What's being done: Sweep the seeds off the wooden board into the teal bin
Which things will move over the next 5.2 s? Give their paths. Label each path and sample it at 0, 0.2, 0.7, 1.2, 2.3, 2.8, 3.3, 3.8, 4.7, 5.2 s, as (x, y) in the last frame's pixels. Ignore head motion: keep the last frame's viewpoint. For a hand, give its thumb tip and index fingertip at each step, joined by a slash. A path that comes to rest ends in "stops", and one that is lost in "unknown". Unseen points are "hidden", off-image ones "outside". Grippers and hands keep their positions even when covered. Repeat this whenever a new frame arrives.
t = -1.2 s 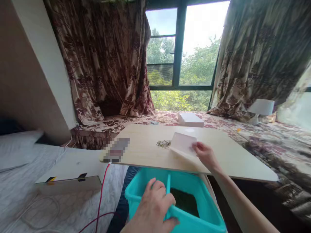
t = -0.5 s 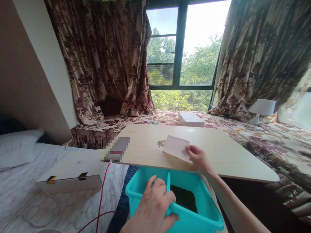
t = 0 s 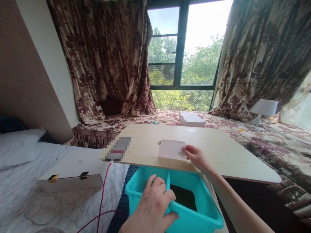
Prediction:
translucent white plastic scraper: (172, 150) (177, 149) (176, 153) (180, 147) (188, 144) (190, 144) (191, 146) (189, 146) (188, 148) (188, 149)
teal two-compartment bin: (172, 199) (171, 198) (172, 199) (168, 197) (158, 197) stops
small pile of seeds: (160, 142) (161, 143) (161, 143) (161, 143) (167, 144) stops
left hand: (178, 217)/(173, 203) (177, 217)/(173, 204) (178, 218)/(174, 205) (172, 215)/(168, 205) (157, 210)/(159, 202) stops
right hand: (181, 148)/(180, 151) (187, 148)/(185, 150) (187, 153)/(184, 154) (190, 147)/(187, 148) (197, 144)/(195, 146) (199, 144)/(198, 145) (200, 146)/(198, 147) (198, 146)/(196, 147) (198, 147)/(196, 148) (198, 148)/(196, 149)

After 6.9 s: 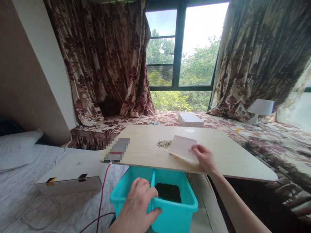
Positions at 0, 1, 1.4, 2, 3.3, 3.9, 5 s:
teal two-compartment bin: (155, 195) (153, 195) (152, 195) (152, 194) (163, 198) stops
left hand: (155, 209)/(157, 201) (154, 207)/(155, 199) (154, 206)/(155, 200) (154, 206)/(155, 200) (165, 215)/(165, 205) (166, 215)/(165, 206) (163, 216)/(163, 206)
right hand: (192, 147)/(191, 147) (193, 146)/(192, 146) (191, 146)/(189, 147) (187, 145)/(185, 147) (199, 146)/(197, 146) (194, 145)/(192, 145) (196, 146)/(193, 146)

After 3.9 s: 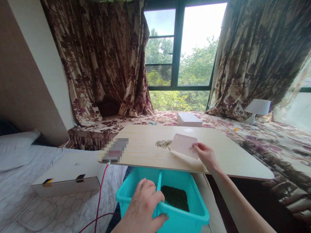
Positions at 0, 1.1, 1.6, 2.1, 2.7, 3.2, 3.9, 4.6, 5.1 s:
translucent white plastic scraper: (185, 145) (185, 146) (184, 147) (183, 146) (185, 147) (181, 149) (181, 145) (188, 141) (200, 140)
teal two-compartment bin: (161, 199) (160, 198) (160, 199) (159, 198) (158, 198) (156, 197) (153, 196) (170, 197) (171, 190)
left hand: (164, 214)/(163, 205) (161, 215)/(161, 205) (160, 212)/(161, 205) (160, 213)/(161, 205) (159, 213)/(160, 204) (156, 209)/(157, 202) (153, 205)/(155, 200) (177, 214)/(173, 205) (177, 207)/(173, 198)
right hand: (193, 144)/(191, 145) (194, 145)/(192, 145) (193, 147)/(191, 147) (192, 145)/(190, 146) (192, 146)/(190, 146) (190, 148)/(188, 149) (189, 144)/(187, 145) (197, 141)/(195, 141) (207, 140)/(206, 140)

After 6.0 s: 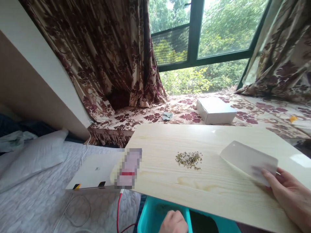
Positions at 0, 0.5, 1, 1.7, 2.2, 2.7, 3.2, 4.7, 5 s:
translucent white plastic scraper: (249, 162) (248, 164) (225, 170) (226, 171) (227, 172) (224, 172) (221, 174) (221, 176) (219, 177)
teal two-compartment bin: (187, 219) (189, 232) outside outside outside outside outside outside outside
small pile of seeds: (189, 159) (189, 159) (189, 159) (189, 159) (188, 160) (187, 161) (186, 162) (188, 165) (187, 167)
right hand: (262, 169)/(263, 167) (265, 174)/(258, 167) (241, 177)/(233, 171) (243, 179)/(234, 173) (246, 181)/(237, 175) (243, 180)/(234, 174) (240, 181)/(232, 175) (240, 182)/(231, 175) (238, 183)/(229, 176)

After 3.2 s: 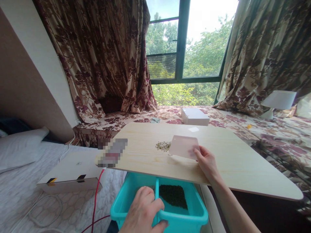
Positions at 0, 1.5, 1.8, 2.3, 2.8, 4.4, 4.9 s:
translucent white plastic scraper: (184, 147) (184, 149) (183, 149) (181, 148) (185, 155) (194, 147) (195, 150)
teal two-compartment bin: (158, 201) (157, 201) (155, 202) (155, 203) (153, 195) hidden hidden
left hand: (164, 223)/(161, 212) (159, 218)/(160, 210) (158, 216)/(158, 211) (158, 215)/(158, 209) (156, 214)/(154, 205) unknown
right hand: (194, 149)/(191, 148) (195, 150)/(191, 149) (193, 150)/(190, 148) (190, 148)/(187, 148) (195, 156)/(193, 157) (202, 150)/(201, 147) (204, 152)/(202, 150)

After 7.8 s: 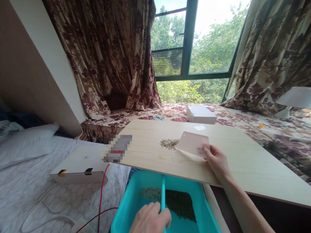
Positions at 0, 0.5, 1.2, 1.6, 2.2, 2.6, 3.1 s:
translucent white plastic scraper: (193, 144) (191, 144) (188, 146) (191, 146) (189, 148) (187, 148) (186, 145)
right hand: (203, 147)/(200, 145) (199, 146)/(197, 145) (198, 147)/(196, 145) (201, 148)/(198, 146) (199, 148)/(196, 146) (197, 148)/(194, 147) (196, 146)/(192, 146)

